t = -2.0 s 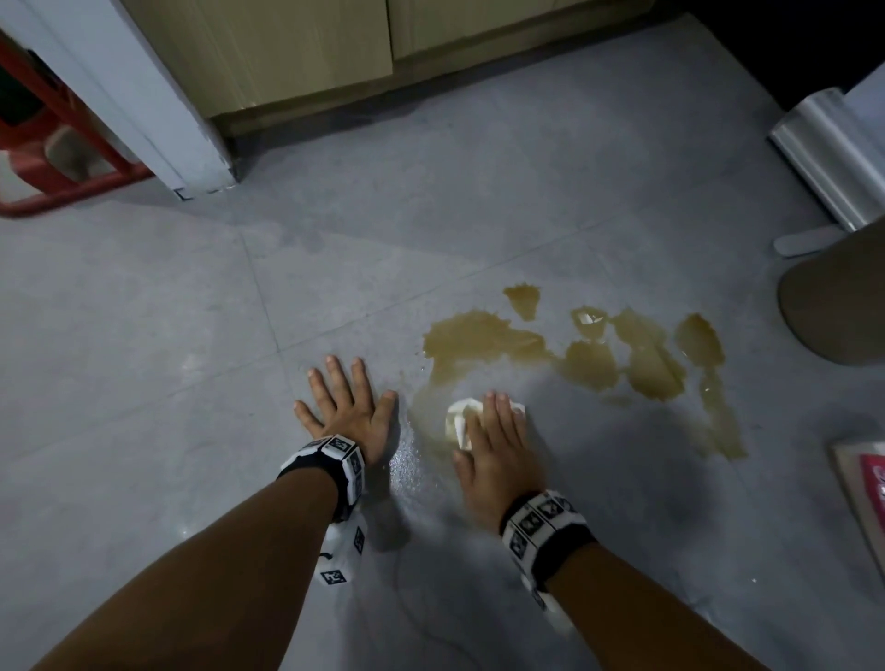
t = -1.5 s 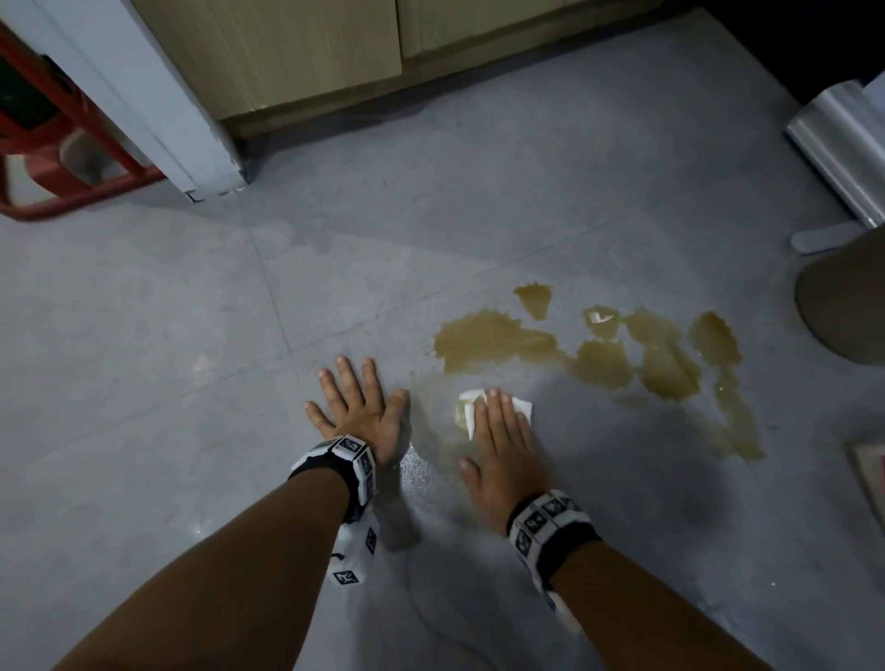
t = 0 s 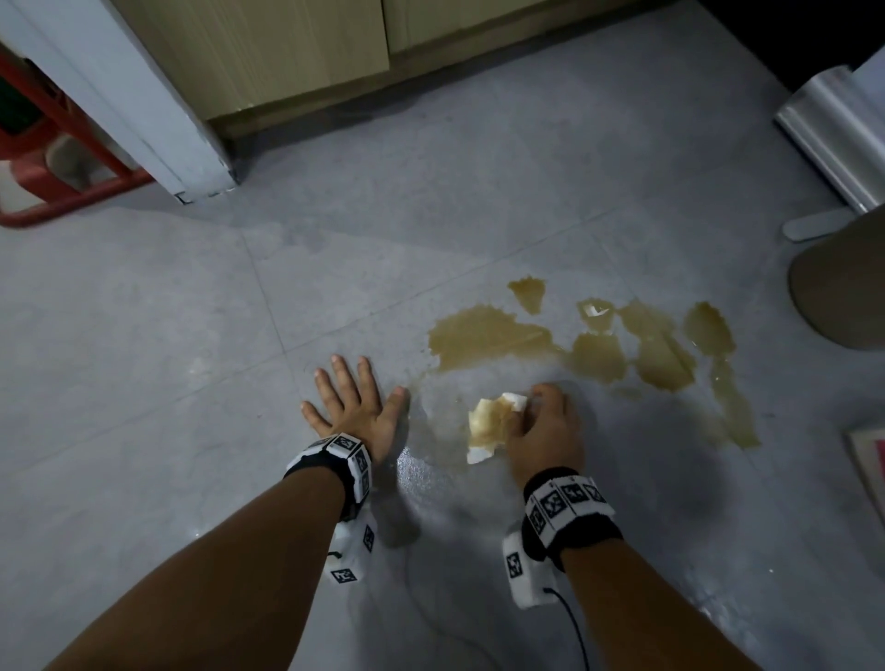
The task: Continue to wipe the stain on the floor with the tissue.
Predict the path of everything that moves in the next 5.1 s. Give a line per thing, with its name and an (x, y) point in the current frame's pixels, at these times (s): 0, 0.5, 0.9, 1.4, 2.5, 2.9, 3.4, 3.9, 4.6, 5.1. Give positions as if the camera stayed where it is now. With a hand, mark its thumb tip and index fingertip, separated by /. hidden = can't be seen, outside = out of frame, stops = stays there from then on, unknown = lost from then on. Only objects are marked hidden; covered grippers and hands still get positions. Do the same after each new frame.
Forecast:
white paper tissue: (494, 423) (449, 418) (457, 380) (467, 373) (405, 380) (494, 416) (443, 363) (432, 365) (433, 424) (382, 374)
right hand: (521, 410)/(529, 396) (417, 462)/(434, 409) (422, 422)/(441, 373) (435, 416)/(452, 368) (376, 439)/(379, 382) (460, 466)/(476, 420) (405, 407)/(417, 360) (397, 417)/(405, 367) (419, 491)/(417, 440) (360, 439)/(350, 384)

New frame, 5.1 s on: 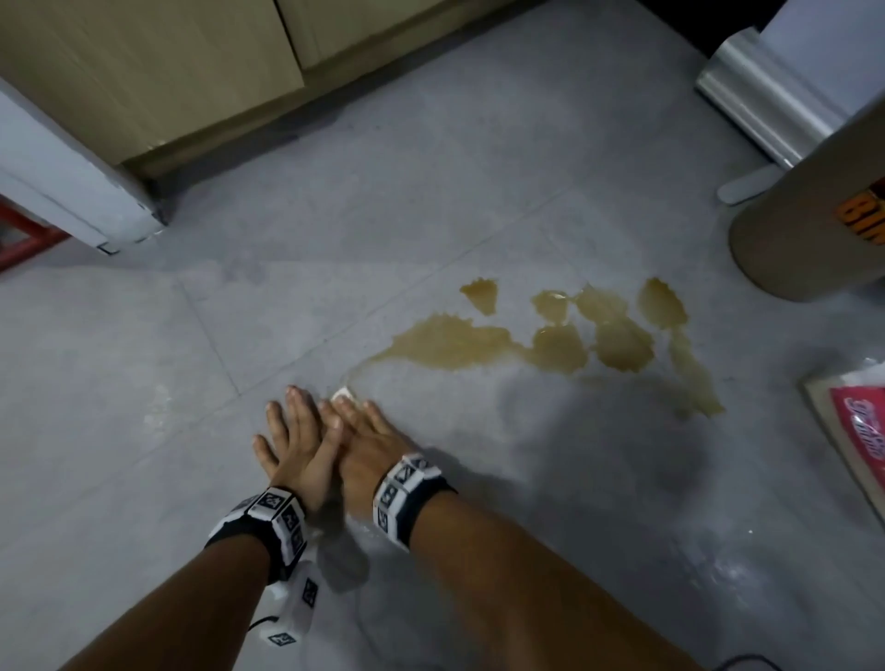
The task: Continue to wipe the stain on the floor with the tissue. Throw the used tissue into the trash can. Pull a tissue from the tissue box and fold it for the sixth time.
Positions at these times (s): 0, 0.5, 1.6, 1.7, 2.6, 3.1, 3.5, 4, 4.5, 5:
white paper tissue: (344, 401) (402, 390) (541, 409) (587, 370) outside hidden hidden hidden hidden hidden
left hand: (346, 420)/(313, 388) (350, 418)/(311, 392) (494, 375)/(451, 331) (598, 383)/(579, 324) outside outside outside outside outside/(879, 384) outside/(863, 399)
right hand: (331, 473)/(312, 418) (375, 443)/(379, 392) (564, 386)/(551, 387) (602, 362)/(589, 355) outside outside outside outside outside outside

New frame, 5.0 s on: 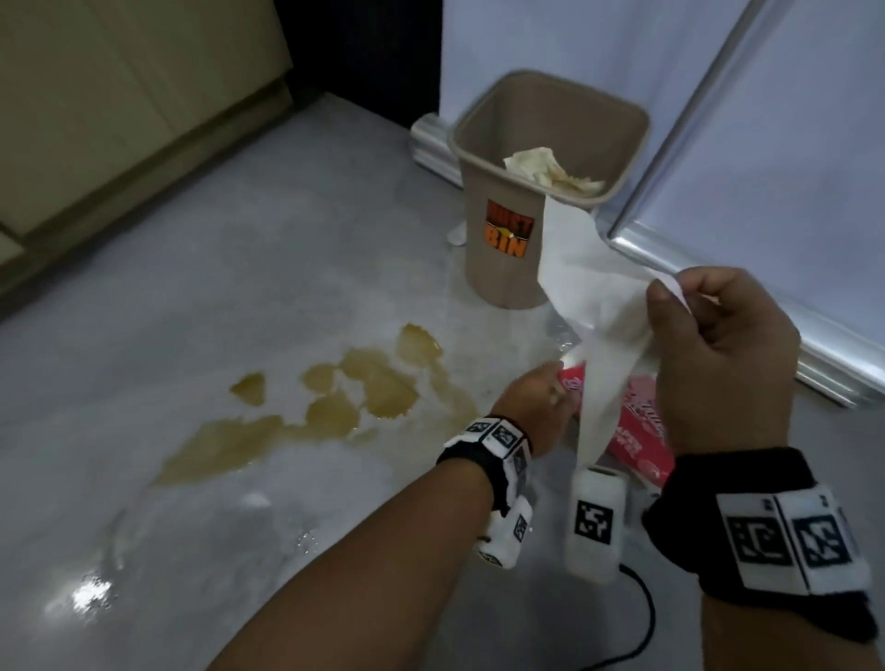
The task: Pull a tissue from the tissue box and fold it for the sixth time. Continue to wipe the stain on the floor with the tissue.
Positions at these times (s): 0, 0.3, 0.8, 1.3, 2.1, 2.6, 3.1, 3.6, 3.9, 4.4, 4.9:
white paper tissue: (602, 304) (465, 345) (396, 423) (432, 468) (455, 433) (458, 436) (447, 422) (448, 398) (413, 394) (411, 411) (396, 426)
left hand: (579, 383)/(566, 378) (421, 336)/(434, 340) (357, 439)/(349, 399) (377, 438)/(372, 445) (381, 471)/(356, 433) (371, 534)/(337, 482) (369, 526)/(336, 473) (370, 525)/(334, 470) (370, 528)/(335, 473) stops
right hand: (655, 285)/(666, 293) (527, 315)/(526, 313) (481, 416)/(452, 395) (496, 417)/(510, 418) (433, 466)/(463, 432) (423, 474)/(442, 422) (413, 465)/(429, 415) (413, 434)/(427, 391) (384, 440)/(394, 403) (389, 456)/(388, 419) (378, 467)/(370, 438)

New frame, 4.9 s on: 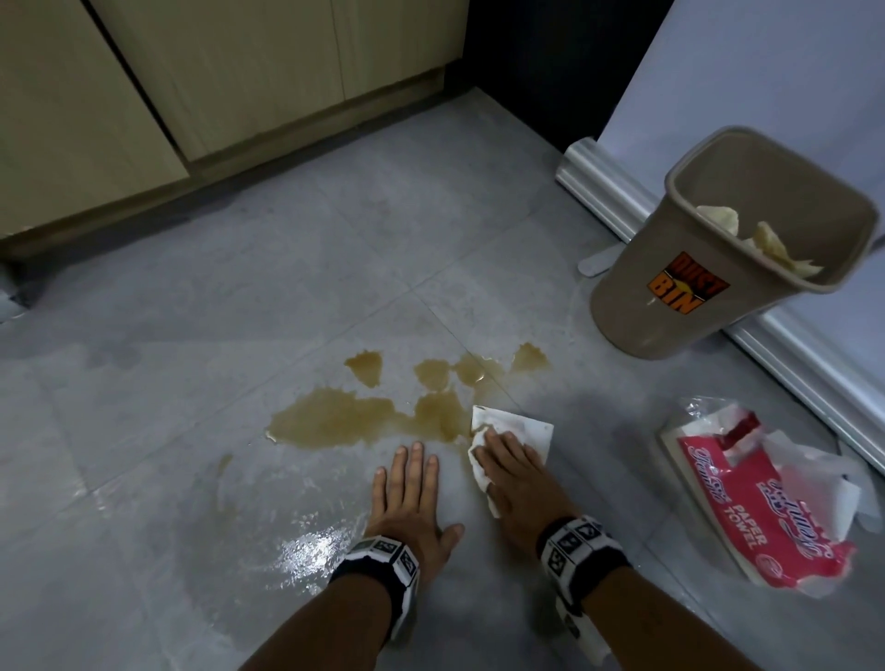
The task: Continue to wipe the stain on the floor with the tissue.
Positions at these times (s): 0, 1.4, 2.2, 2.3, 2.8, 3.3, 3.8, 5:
white paper tissue: (509, 445) (496, 441) (516, 433) (500, 451) (514, 459) (534, 450) (533, 447) (469, 457)
left hand: (461, 542)/(428, 476) (461, 535)/(426, 470) (460, 521)/(428, 455) (459, 520)/(427, 455) (460, 521)/(429, 453) (461, 520)/(428, 453) (462, 522)/(429, 455) (428, 535)/(378, 446)
right hand: (489, 483)/(474, 448) (459, 470)/(474, 432) (473, 456)/(493, 421) (464, 484)/(478, 444) (486, 500)/(495, 472) (505, 484)/(513, 443) (502, 477)/(511, 443) (456, 508)/(455, 466)

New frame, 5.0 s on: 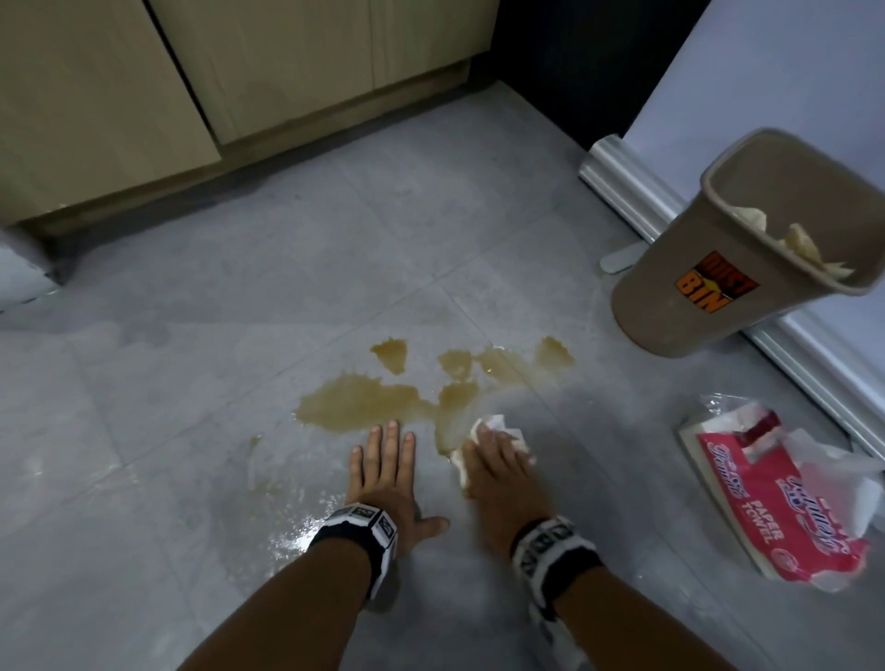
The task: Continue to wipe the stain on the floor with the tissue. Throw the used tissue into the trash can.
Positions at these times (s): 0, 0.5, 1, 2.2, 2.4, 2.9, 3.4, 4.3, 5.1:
white paper tissue: (491, 445) (504, 445) (482, 425) (477, 448) (492, 421) (511, 438) (539, 446) (530, 432) (844, 253)
left hand: (451, 519)/(403, 432) (449, 518)/(404, 432) (449, 518)/(402, 433) (451, 520)/(405, 432) (451, 519)/(404, 433) (451, 518)/(403, 431) (451, 521)/(404, 433) (453, 520)/(403, 432) (670, 257)/(657, 212)
right hand: (478, 494)/(476, 454) (494, 499)/(487, 467) (452, 451)/(474, 453) (470, 506)/(461, 454) (470, 461)/(472, 421) (505, 486)/(496, 450) (518, 478)/(529, 432) (512, 471)/(519, 418) (823, 262)/(854, 251)

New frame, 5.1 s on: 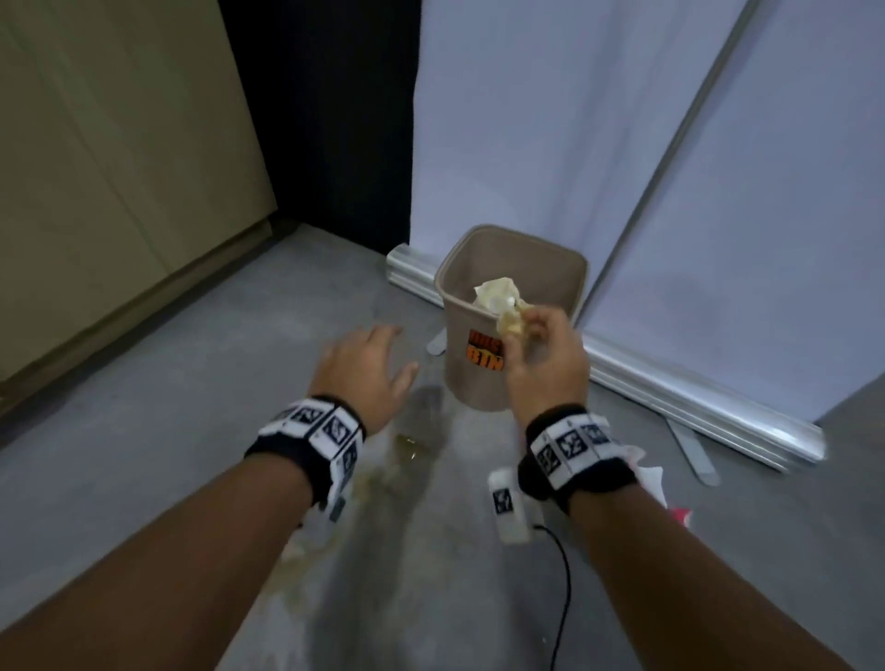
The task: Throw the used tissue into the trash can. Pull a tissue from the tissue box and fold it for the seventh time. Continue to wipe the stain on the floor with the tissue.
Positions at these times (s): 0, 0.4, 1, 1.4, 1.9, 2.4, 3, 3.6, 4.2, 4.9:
white paper tissue: (514, 322) (510, 304) hidden hidden hidden hidden hidden hidden hidden hidden
white paper tissue: hidden hidden (665, 483) (625, 468) (630, 482) (674, 458) (415, 521) outside (322, 619) (331, 601)
left hand: (414, 360)/(397, 327) (502, 327)/(492, 290) (515, 367)/(493, 307) (610, 527)/(566, 446) (614, 534)/(561, 455) (595, 517)/(555, 450) (389, 532)/(345, 483) (245, 663)/outside (294, 643)/(287, 656) outside
right hand: (507, 332)/(518, 320) (526, 299)/(531, 286) (574, 418)/(590, 399) (630, 489)/(637, 477) (639, 497)/(640, 493) (668, 429)/(667, 437) (478, 506)/(468, 455) outside/(328, 619) (347, 546)/(366, 498) outside/(333, 589)

